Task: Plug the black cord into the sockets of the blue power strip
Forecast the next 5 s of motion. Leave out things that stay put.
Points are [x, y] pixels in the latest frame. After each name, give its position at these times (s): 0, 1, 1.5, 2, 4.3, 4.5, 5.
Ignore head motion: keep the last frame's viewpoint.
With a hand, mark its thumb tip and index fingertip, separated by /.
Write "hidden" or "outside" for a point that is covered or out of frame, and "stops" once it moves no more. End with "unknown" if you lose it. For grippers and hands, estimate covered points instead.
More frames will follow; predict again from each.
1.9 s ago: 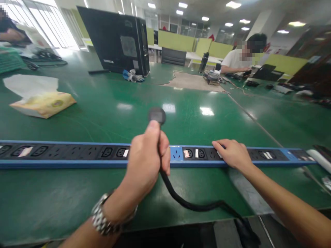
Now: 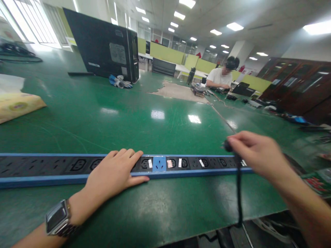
blue power strip: [159, 165] [159, 165] [159, 165] [159, 165] [156, 166] [156, 165] [156, 158]
black power cord with plug: [229, 145] [258, 160] [258, 160] [256, 155] [167, 172] [168, 170] [169, 170]
left hand: [148, 176]/[143, 155] [147, 174]/[143, 154] [146, 175]/[143, 154] [146, 174]/[142, 154] [0, 205]/[25, 195] outside/[29, 189] [25, 139]/[48, 132]
right hand: [225, 141]/[222, 146] [259, 155]/[259, 160] [255, 156]/[255, 160] [256, 153]/[257, 158] [166, 177]/[160, 168] [162, 175]/[159, 168] [163, 171]/[162, 164]

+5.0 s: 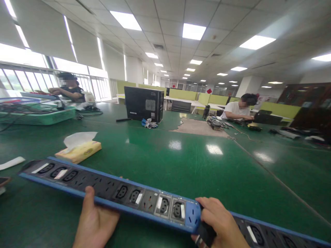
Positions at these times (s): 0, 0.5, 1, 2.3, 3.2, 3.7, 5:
blue power strip: [192, 216] [183, 200] [182, 193] [178, 191] [178, 191] hidden [176, 188]
black power cord with plug: [206, 234] [200, 219] [255, 210] [224, 198] [231, 191] [150, 184] [178, 196]
left hand: [99, 186]/[110, 178] [93, 175]/[113, 163] [87, 180]/[111, 163] [92, 184]/[108, 172] [92, 184]/[109, 172] unknown
right hand: [199, 234]/[198, 224] [195, 212]/[200, 212] [255, 201]/[253, 215] [222, 193]/[227, 202] [229, 182]/[230, 187] [148, 178]/[149, 182] [180, 196]/[180, 195]

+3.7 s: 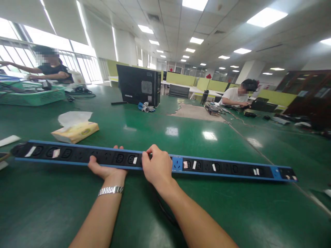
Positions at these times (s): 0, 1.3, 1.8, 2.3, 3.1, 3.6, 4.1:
black power cord with plug: [149, 157] [175, 167] [182, 163] [182, 164] [215, 164] stops
right hand: [147, 152]/[148, 156] [177, 167]/[177, 166] [180, 163]/[180, 162] [182, 161]/[180, 162] [219, 165]/[217, 166] [217, 165]/[215, 164] [220, 167]/[218, 166]

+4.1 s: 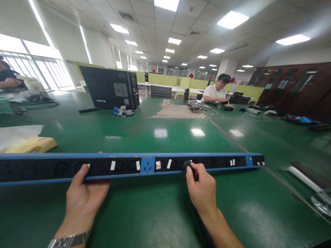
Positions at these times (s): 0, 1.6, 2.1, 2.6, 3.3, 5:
blue power strip: [148, 165] hidden hidden [136, 166] [137, 166] [143, 161]
black power cord with plug: [189, 167] [241, 162] [241, 161] [218, 170] [217, 161] [144, 169]
right hand: [191, 170]/[190, 168] [244, 165]/[242, 162] [242, 165]/[240, 162] [225, 169]/[223, 168] [224, 159]/[222, 159] [141, 167]/[142, 172]

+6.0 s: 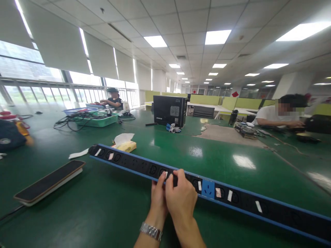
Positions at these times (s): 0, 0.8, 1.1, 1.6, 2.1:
blue power strip: [208, 189] [200, 186] [198, 185] stops
black power cord with plug: [174, 179] [196, 175] [254, 209] [216, 207] [204, 192]
right hand: [172, 178]/[172, 177] [199, 175]/[196, 173] [262, 206]/[260, 203] [219, 206]/[216, 203] [209, 196]/[205, 195]

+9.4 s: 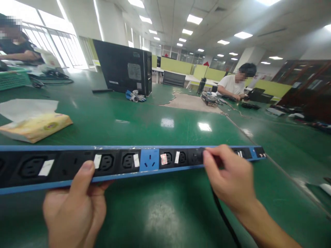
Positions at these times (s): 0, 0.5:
black power cord with plug: [212, 159] [156, 162]
right hand: [206, 154]/[203, 156] [165, 159]/[164, 169]

